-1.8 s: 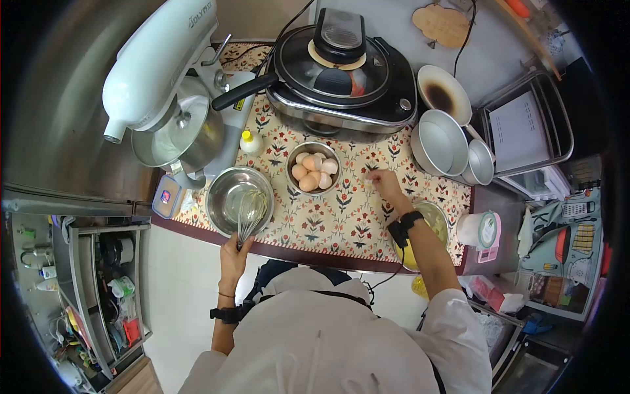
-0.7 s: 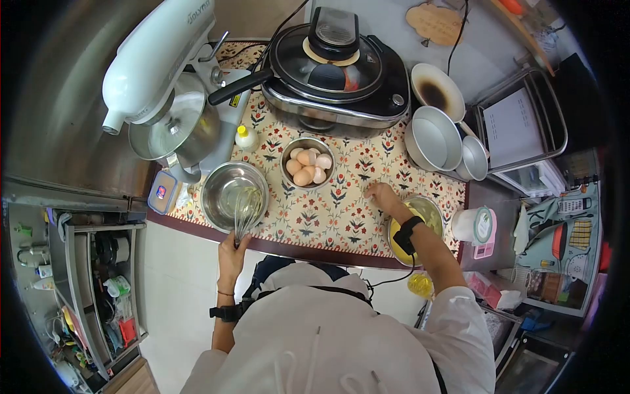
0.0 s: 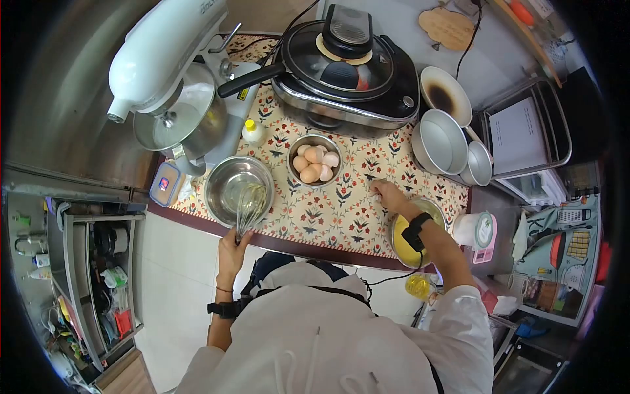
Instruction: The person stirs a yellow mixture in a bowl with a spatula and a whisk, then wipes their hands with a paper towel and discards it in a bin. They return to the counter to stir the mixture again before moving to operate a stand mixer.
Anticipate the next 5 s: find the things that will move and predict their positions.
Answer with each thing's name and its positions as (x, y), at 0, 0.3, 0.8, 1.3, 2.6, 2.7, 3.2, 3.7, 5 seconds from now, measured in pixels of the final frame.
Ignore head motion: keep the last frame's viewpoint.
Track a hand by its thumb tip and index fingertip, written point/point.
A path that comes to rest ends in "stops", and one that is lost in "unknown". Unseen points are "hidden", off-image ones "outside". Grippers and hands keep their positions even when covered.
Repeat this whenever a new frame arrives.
wire whisk: (248, 209) (248, 208) (253, 206) (250, 211) (255, 208) (255, 207) (250, 210) (251, 204) (107, 337)
crumpled white paper towel: (375, 197) (374, 191) hidden hidden hidden hidden hidden hidden (79, 254)
left hand: (250, 232)/(244, 236) (250, 230)/(243, 236) (254, 227)/(245, 233) (252, 234)/(245, 238) (257, 229)/(250, 232) (257, 230)/(251, 230) (252, 232)/(244, 234) (245, 227)/(237, 218) (115, 343)/(120, 350)
right hand: (379, 200)/(373, 192) (380, 199)/(371, 194) (372, 191)/(370, 189) (372, 178)/(372, 177) (373, 197)/(375, 198) (367, 201)/(367, 202) (379, 193)/(378, 191) (344, 198)/(346, 193) (76, 250)/(76, 246)

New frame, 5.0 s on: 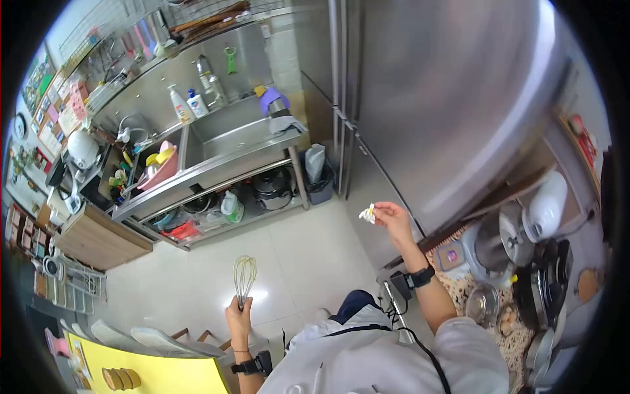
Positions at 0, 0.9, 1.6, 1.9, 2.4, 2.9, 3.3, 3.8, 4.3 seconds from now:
wire whisk: (243, 282) (216, 176) (257, 215) (335, 254) (457, 320) (477, 313) (516, 344) hidden hidden
left hand: (250, 298)/(243, 307) (229, 179)/(228, 182) (257, 229)/(255, 231) (324, 267)/(310, 264) (442, 332)/(433, 327) (465, 329)/(457, 325) (510, 355)/(503, 359) (491, 374)/(491, 368) (463, 383)/(465, 378)
right hand: (376, 209)/(374, 205) (317, 145)/(318, 143) (333, 220)/(333, 221) (413, 285)/(411, 290) outside outside (490, 375)/(491, 371) (507, 377)/(502, 377) (492, 345)/(488, 346)

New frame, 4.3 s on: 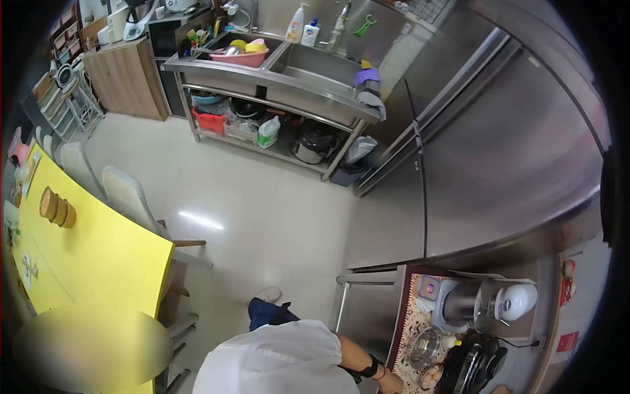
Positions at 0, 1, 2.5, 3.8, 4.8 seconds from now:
left hand: outside outside outside/(436, 393) outside outside
right hand: (428, 378)/(423, 377) outside (426, 389)/(426, 389) outside outside

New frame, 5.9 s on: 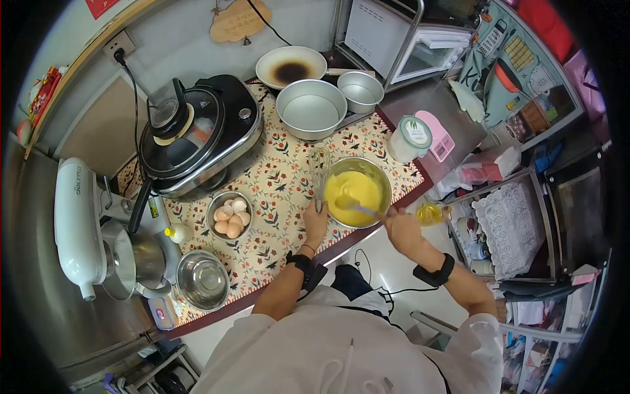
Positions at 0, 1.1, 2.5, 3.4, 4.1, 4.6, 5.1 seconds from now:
purple-handled spatula: (367, 211) (380, 215) (391, 219) (383, 188) (387, 197) stops
right hand: (392, 222)/(382, 212) (392, 212)/(389, 221) (416, 214)/(406, 210) (389, 167)/(393, 180) (389, 175)/(397, 188) (390, 177)/(398, 188) (382, 178)/(393, 187)

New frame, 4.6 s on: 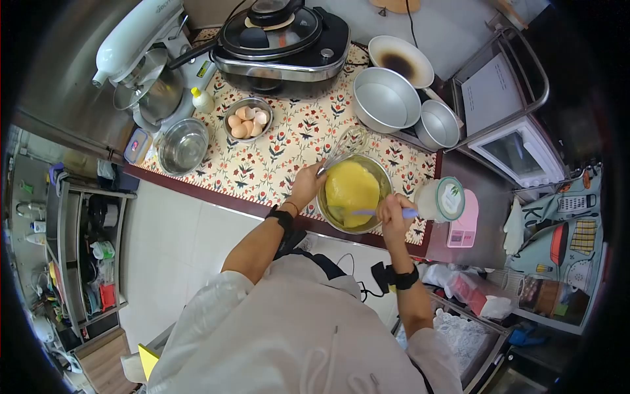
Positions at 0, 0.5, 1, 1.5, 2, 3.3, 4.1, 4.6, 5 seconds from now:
purple-handled spatula: (371, 213) (368, 213) (376, 210) (376, 209) (375, 203) (364, 218) (357, 215) (353, 220) (380, 220)
right hand: (390, 197)/(388, 214) (383, 193)/(385, 209) (400, 184)/(399, 204) (399, 187)/(394, 206) (398, 195)/(392, 209) (375, 208)/(374, 224) (365, 213)/(364, 226) (350, 224)/(354, 235) (408, 201)/(404, 214)

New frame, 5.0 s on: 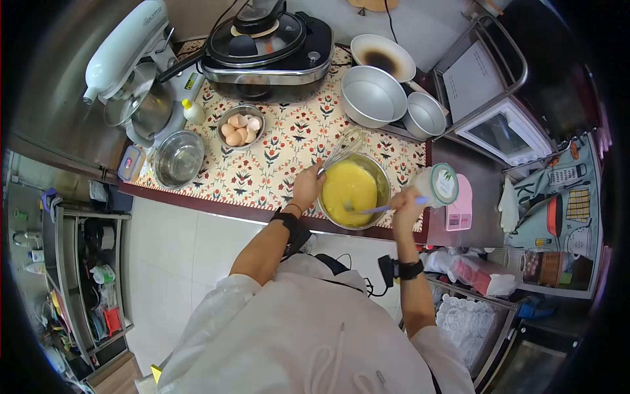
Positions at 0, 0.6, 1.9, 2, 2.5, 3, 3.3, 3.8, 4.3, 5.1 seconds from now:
purple-handled spatula: (382, 209) (378, 208) (363, 206) (372, 201) (373, 193) (381, 195) (349, 206) (353, 203) (360, 197) (391, 194)
right hand: (407, 188)/(404, 201) (395, 184)/(396, 199) (382, 197)/(377, 211) (396, 179)/(393, 195) (387, 173)/(387, 188) (404, 174)/(403, 189) (360, 202)/(359, 211) (368, 198)/(365, 212) (375, 197)/(372, 211) (422, 173)/(419, 186)

